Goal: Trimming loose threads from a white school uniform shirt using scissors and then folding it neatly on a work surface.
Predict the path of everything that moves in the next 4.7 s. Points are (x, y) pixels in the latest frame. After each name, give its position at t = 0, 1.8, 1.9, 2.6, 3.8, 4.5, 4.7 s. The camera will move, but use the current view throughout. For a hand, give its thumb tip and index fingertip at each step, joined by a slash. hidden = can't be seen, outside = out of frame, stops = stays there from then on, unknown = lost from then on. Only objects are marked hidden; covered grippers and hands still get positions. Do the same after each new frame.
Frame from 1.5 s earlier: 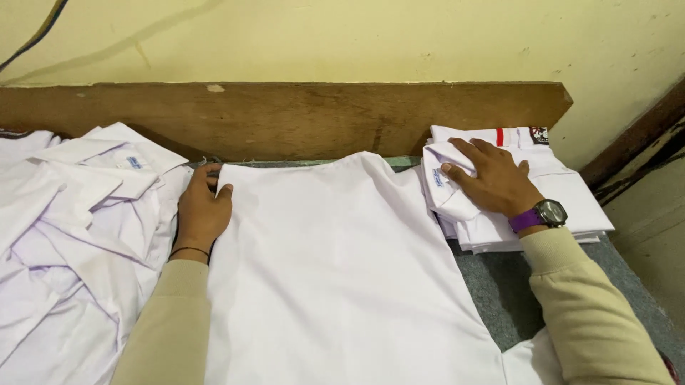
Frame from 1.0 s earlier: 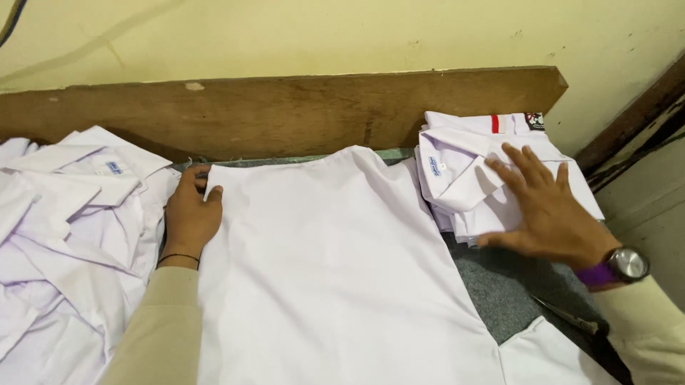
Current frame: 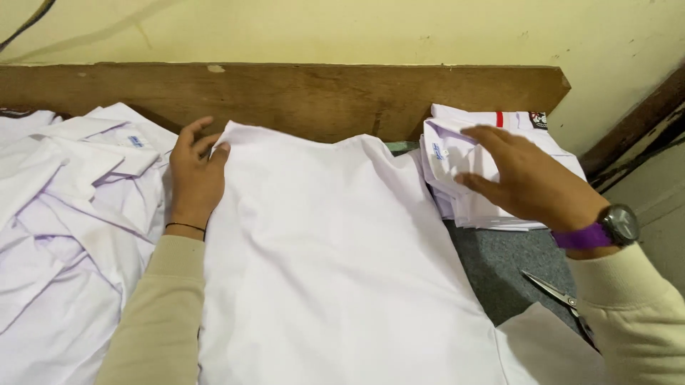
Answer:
white short-sleeved uniform shirt: (337, 273) outside (383, 353) (369, 310) (369, 317) (377, 316) (374, 313)
red-handled scissors: (569, 305) (569, 305) (569, 305) (569, 305) (569, 305) (569, 305) (607, 329)
left hand: (228, 147)/(214, 122) outside/(83, 364) (146, 336)/(166, 315) (236, 221)/(215, 219) (310, 327)/(304, 268) (356, 281)/(358, 235) (383, 260)/(381, 224)
right hand: (459, 182)/(465, 134) (676, 328)/(648, 325) (643, 304)/(620, 307) (543, 231)/(548, 237) (434, 302)/(432, 254) (557, 303)/(553, 269) (598, 317)/(595, 302)

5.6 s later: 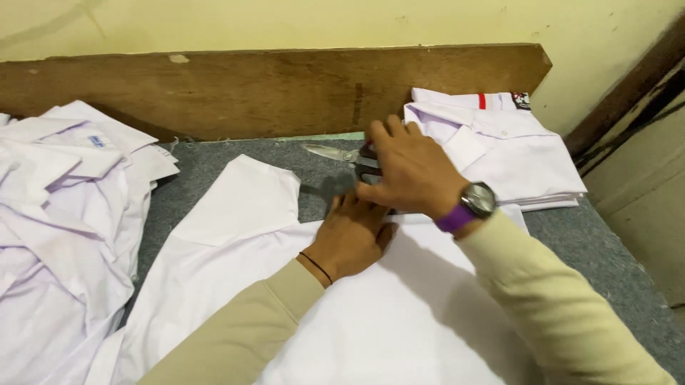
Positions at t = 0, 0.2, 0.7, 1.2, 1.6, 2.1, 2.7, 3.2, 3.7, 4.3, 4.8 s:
white short-sleeved uniform shirt: (359, 321) (356, 316) (356, 318) (360, 318) (367, 313) (374, 308) (352, 331) (346, 343) (345, 350) (348, 365) (348, 356)
red-handled scissors: (355, 158) (335, 157) (343, 156) stops
left hand: (390, 227)/(387, 207) (383, 229)/(381, 216) (383, 230)/(380, 228) (393, 219)/(389, 218) (397, 217)/(377, 222) (379, 205)/(361, 205) (180, 261)/(157, 271) (187, 262)/(167, 241) (273, 304)/(252, 266) (155, 345)/(119, 286) outside
right hand: (354, 191)/(377, 145) (324, 173)/(346, 146) (360, 155)/(359, 155) (417, 219)/(417, 217) (457, 216)/(469, 217) (505, 200)/(522, 194) (403, 316)/(402, 261) (471, 292)/(477, 252) (427, 303)/(430, 257) (584, 313)/(578, 319) outside

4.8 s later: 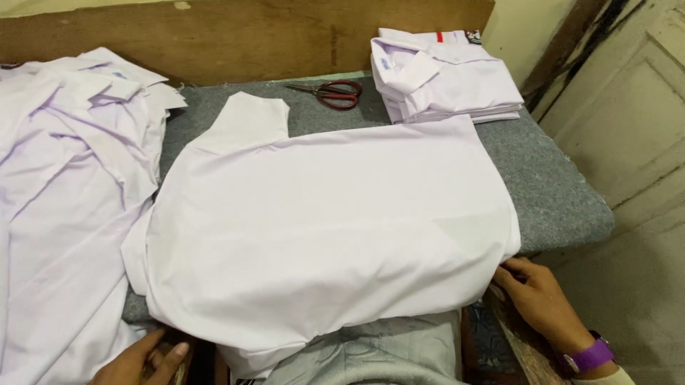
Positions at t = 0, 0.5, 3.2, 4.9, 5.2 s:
white short-sleeved uniform shirt: (326, 225) (344, 238) (340, 232) (340, 232) (342, 239)
left hand: (183, 346)/(172, 336) (213, 338)/(207, 307) unknown
right hand: (493, 269)/(482, 267) (555, 255)/(553, 265) (542, 273)/(534, 279) unknown

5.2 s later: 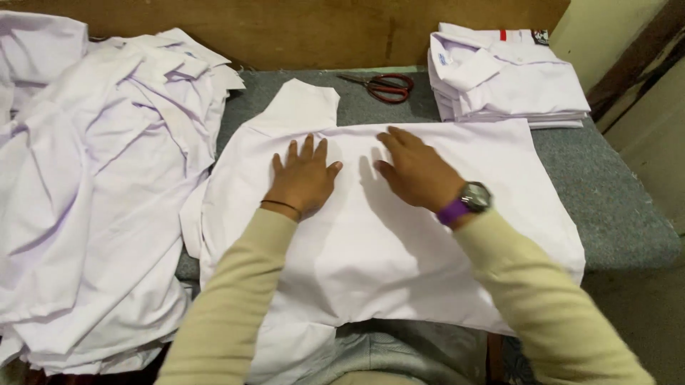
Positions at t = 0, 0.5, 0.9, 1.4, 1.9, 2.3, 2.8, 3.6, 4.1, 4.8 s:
white short-sleeved uniform shirt: (380, 230) (374, 221) (384, 218) (381, 205) (374, 211) (375, 218) (379, 225) (377, 228) (374, 207) (378, 195)
left hand: (335, 164)/(320, 142) (281, 125)/(254, 112) (273, 101)/(267, 104) (256, 75)/(255, 84) (257, 129)/(264, 132) (231, 185)/(240, 169) (252, 200)/(261, 199) (237, 146)/(231, 153) (238, 139)/(232, 142) (286, 217)/(296, 197)
right hand: (383, 168)/(382, 140) (426, 146)/(428, 127) (457, 134)/(450, 118) (496, 128)/(497, 131) (527, 150)/(520, 145) (540, 181)/(535, 172) (542, 196)/(538, 193) (549, 170)/(548, 182) (547, 138)/(560, 160) (517, 158)/(514, 148)

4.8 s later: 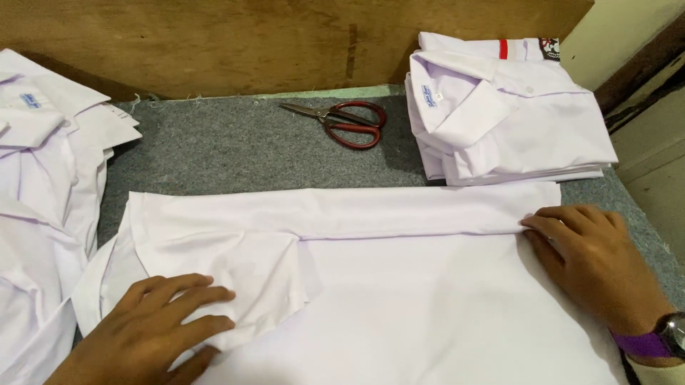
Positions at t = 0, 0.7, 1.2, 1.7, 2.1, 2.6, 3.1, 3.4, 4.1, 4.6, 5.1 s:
white short-sleeved uniform shirt: (348, 294) (354, 303) (362, 296) (359, 295) (355, 298) (350, 292) (356, 292) (366, 289) (355, 296) stops
left hand: (214, 358)/(227, 326) (146, 247)/(140, 207) (142, 192)/(144, 216) (124, 222)/(167, 187) (130, 218)/(166, 198) (135, 207)/(154, 201) (236, 331)/(235, 266) (220, 332)/(223, 280) (161, 194)/(152, 217) (313, 234)/(311, 188) (242, 223)/(217, 182)
right hand: (531, 241)/(526, 224) (549, 232)/(547, 211) (560, 198)/(578, 196) (557, 201)/(571, 190) (574, 197)/(588, 185) (565, 202)/(586, 188) (540, 234)/(552, 206) (516, 286)/(513, 235) (449, 275)/(457, 213) (320, 245)/(326, 195) (493, 243)/(501, 193)

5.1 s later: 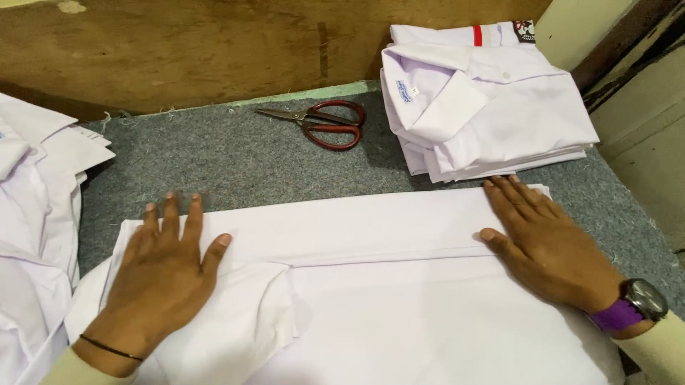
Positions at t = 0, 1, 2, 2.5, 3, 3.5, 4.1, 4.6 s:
white short-sleeved uniform shirt: (342, 299) (335, 300) (357, 311) (353, 317) (345, 295) (349, 290) (346, 286) (336, 282)
left hand: (227, 237)/(198, 197) (286, 284)/(271, 222) outside/(318, 355) (82, 229)/(84, 213) (121, 217)/(139, 221) (133, 235)/(129, 200) outside/(208, 317) (162, 332)/(192, 325)
right hand: (481, 234)/(485, 182) (438, 247)/(432, 193) (498, 237)/(499, 185) (446, 233)/(438, 187) (284, 220)/(295, 212) (289, 282)/(254, 267) (262, 310)/(249, 309) (258, 336)/(235, 284)

